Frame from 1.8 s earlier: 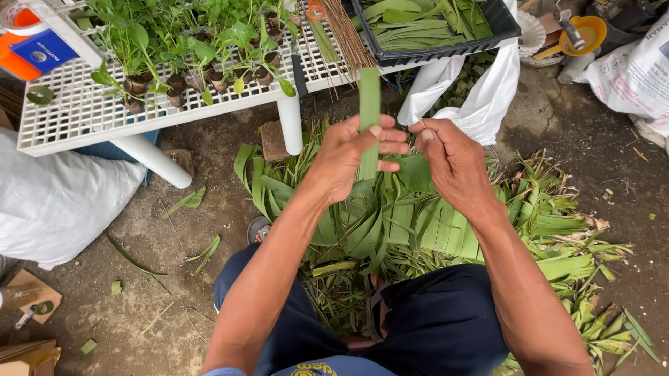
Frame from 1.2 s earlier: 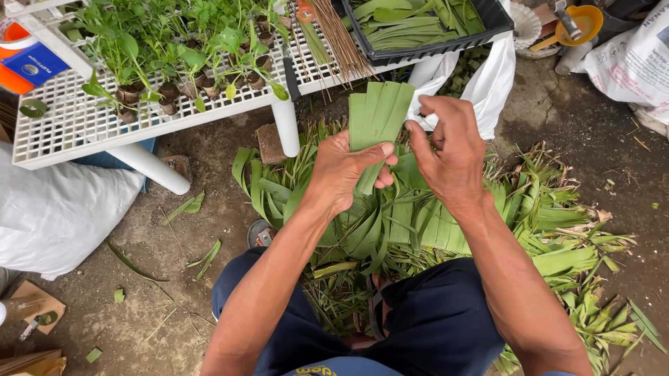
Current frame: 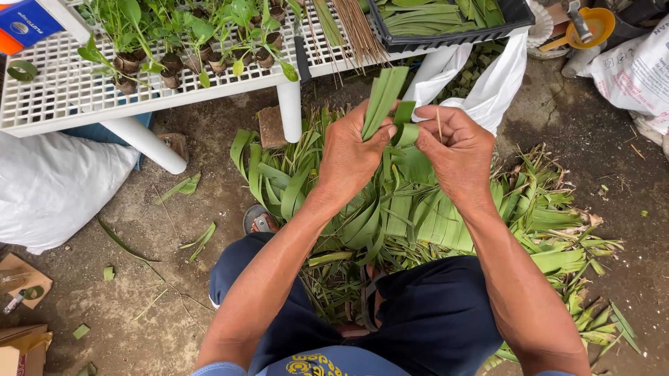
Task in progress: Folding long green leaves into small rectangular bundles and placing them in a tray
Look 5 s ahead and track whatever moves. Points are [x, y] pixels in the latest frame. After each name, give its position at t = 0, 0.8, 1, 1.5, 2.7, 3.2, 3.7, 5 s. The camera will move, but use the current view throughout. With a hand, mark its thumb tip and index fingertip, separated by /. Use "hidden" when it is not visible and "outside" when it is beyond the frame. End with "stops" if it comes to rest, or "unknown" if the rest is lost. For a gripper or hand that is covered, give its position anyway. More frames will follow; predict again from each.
bunch of green leaf strips: [383, 101] [385, 107] [369, 99] [371, 101] [374, 97] [374, 100] [375, 97] [384, 95]
thin wooden stick: [439, 124] [436, 132] [438, 122] [424, 117] hidden [486, 190] [412, 133] [530, 147]
green leaf strip: [406, 126] [406, 137] [404, 134] [407, 137] [397, 113] [398, 119] [406, 128] [413, 123]
left hand: [391, 128]/[397, 113] [404, 145]/[406, 141] [398, 138]/[397, 132] [404, 144]/[403, 133] [389, 127]/[384, 115] [389, 126]/[394, 119] [398, 140]/[404, 129] [410, 137]/[412, 129]
right hand: [414, 130]/[425, 111] [420, 133]/[418, 128] [415, 134]/[418, 123] [421, 125]/[411, 124] [404, 127]/[398, 124] [405, 132]/[397, 130] [418, 133]/[414, 128] [421, 128]/[421, 129]

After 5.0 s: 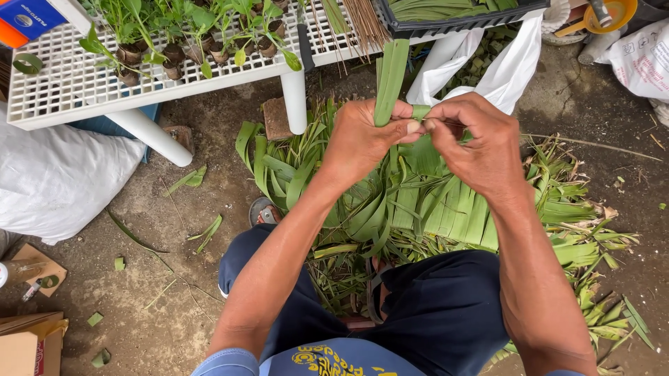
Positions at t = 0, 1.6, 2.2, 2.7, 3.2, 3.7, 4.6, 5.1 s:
bunch of green leaf strips: [390, 84] [405, 108] [336, 57] [340, 51] [375, 89] [377, 89] [382, 92] [386, 92]
thin wooden stick: [544, 137] hidden hidden hidden [530, 138] [509, 128] [475, 111] [455, 110]
green leaf strip: hidden [422, 104] [365, 59] [374, 55] [404, 111] [405, 119] [430, 110] [414, 108]
left hand: [416, 128]/[419, 119] [419, 133]/[416, 127] [371, 77]/[366, 78] [370, 72]/[364, 73] [405, 121]/[400, 120] [403, 121]/[404, 120] [405, 119]/[414, 125] [399, 111]/[409, 70]
right hand: [429, 118]/[429, 119] [459, 99]/[475, 74] unknown

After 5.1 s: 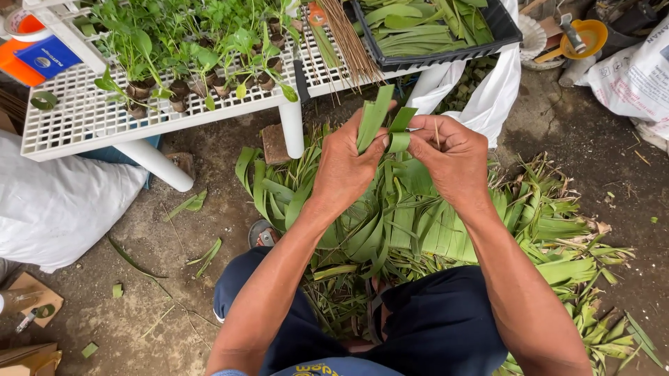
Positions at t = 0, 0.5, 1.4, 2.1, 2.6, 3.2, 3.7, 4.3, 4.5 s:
bunch of green leaf strips: [372, 120] [360, 115] [343, 107] [361, 118] [356, 110] [365, 116] [390, 132] outside [232, 22]
thin wooden stick: [437, 135] [423, 133] [396, 131] [493, 203] [504, 164] [521, 152] hidden hidden hidden
green leaf strip: [399, 134] [398, 147] [384, 122] [393, 126] [395, 135] [399, 143] [399, 139] outside hidden
left hand: [385, 137]/[392, 101] [397, 142]/[393, 131] [383, 131]/[377, 118] [388, 141]/[390, 131] [386, 148]/[394, 135] [393, 152]/[401, 145] [390, 142]/[397, 135] [241, 2]/[249, 3] outside
right hand: [407, 139]/[415, 123] [406, 135]/[406, 133] [403, 140]/[399, 128] [401, 142]/[392, 137] [407, 139]/[400, 138] [410, 143]/[405, 142] [406, 136]/[401, 136] [424, 136]/[416, 130] [419, 137]/[411, 131]

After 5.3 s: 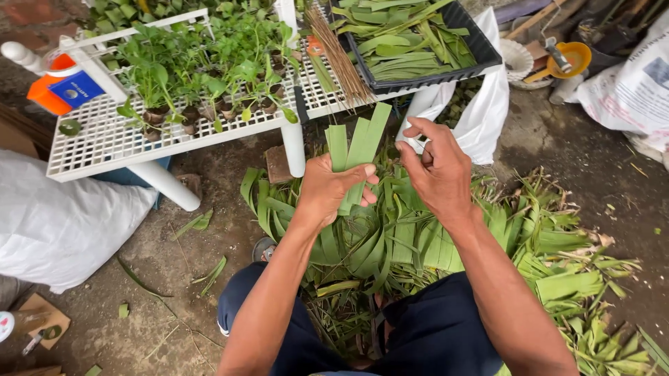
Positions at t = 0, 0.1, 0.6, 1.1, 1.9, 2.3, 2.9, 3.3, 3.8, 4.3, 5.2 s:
bunch of green leaf strips: [348, 162] [354, 164] [357, 160] [356, 157] [351, 150] [359, 154] [344, 150] [326, 140] [334, 143] [353, 155] [342, 145]
thin wooden stick: hidden hidden [494, 179] [433, 151] [403, 157] [400, 154] [395, 148] [385, 154] [371, 162] [475, 223] [483, 161]
green leaf strip: [372, 141] [382, 146] [384, 166] [396, 162] [382, 170] [382, 169] [381, 170] [365, 153] [364, 152] [366, 151] [374, 161]
left hand: [372, 171]/[370, 169] [378, 177]/[376, 173] [386, 183]/[380, 181] [373, 177]/[379, 173] [362, 159]/[369, 176] [380, 174]/[378, 168] [378, 176]/[376, 168] [355, 167]/[352, 159] [361, 160]/[357, 150] [361, 162]/[362, 165] [369, 170]/[374, 160]
right hand: [402, 144]/[410, 123] [401, 146]/[409, 124] [401, 144]/[399, 132] [402, 143]/[406, 137] [385, 167]/[390, 161] [391, 166]/[395, 161] [392, 158]/[384, 155] [391, 155]/[380, 146] [379, 165]/[373, 158] [374, 166]/[364, 160] [386, 159]/[378, 160]

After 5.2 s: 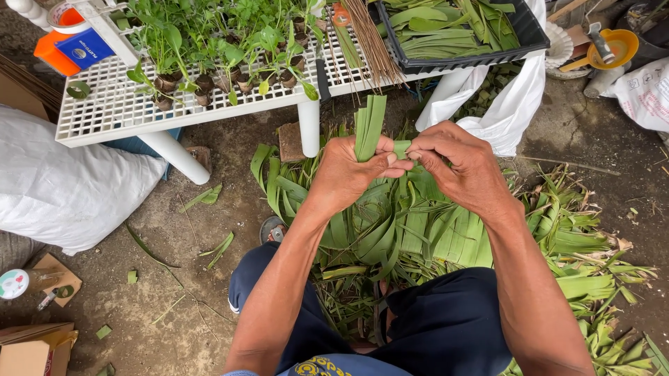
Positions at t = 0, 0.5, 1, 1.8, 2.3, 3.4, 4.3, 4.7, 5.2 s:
bunch of green leaf strips: [369, 129] [373, 130] [359, 128] [331, 83] [389, 149] [362, 132] [371, 136] [345, 128] [354, 131]
thin wooden stick: [528, 159] [527, 174] hidden hidden hidden [433, 147] hidden hidden [406, 152]
green leaf strip: hidden hidden hidden hidden [410, 142] [404, 157] [404, 159] [391, 146] [395, 142]
left hand: [396, 159]/[402, 149] [401, 159]/[406, 148] [389, 147]/[393, 135] [344, 85]/[356, 67] [413, 167]/[412, 160] [389, 145]/[390, 117] [402, 163]/[397, 157] [389, 149]/[383, 146] [388, 152]/[384, 140]
right hand: [416, 148]/[407, 149] [418, 150]/[410, 149] [426, 142]/[415, 136] [442, 132]/[427, 118] [437, 140]/[449, 116] [412, 158]/[416, 144] [415, 153]/[414, 148] [428, 150]/[412, 135] [411, 160]/[407, 145]

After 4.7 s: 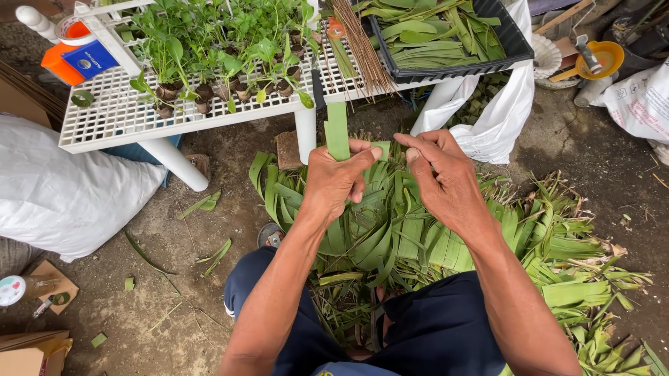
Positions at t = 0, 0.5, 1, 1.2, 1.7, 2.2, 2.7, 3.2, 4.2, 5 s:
bunch of green leaf strips: [337, 133] [345, 136] [366, 149] [373, 152] [341, 131] [349, 133] [352, 133] [355, 142] [289, 67] [386, 164]
thin wooden stick: hidden [394, 155] [496, 199] [496, 193] [496, 177] [506, 179] [509, 184] hidden hidden hidden
green leaf strip: [380, 150] [384, 146] [386, 143] [385, 144] [382, 146] [391, 152] [393, 150] [392, 144] hidden hidden
left hand: [378, 153]/[373, 151] [378, 156]/[374, 145] [378, 156]/[378, 149] [381, 157]/[383, 152] [378, 153]/[381, 144] [383, 161]/[388, 151] [385, 158]/[390, 150] [386, 155]/[388, 146] [299, 50]/[309, 44] [408, 162]/[403, 165]
right hand: [415, 153]/[399, 139] [399, 164]/[395, 149] [398, 162]/[390, 148] [396, 163]/[386, 150] [399, 155]/[390, 150] [407, 154]/[397, 151] [406, 154]/[399, 152] [412, 156]/[402, 151] [441, 147]/[428, 132] [431, 138]/[439, 117]

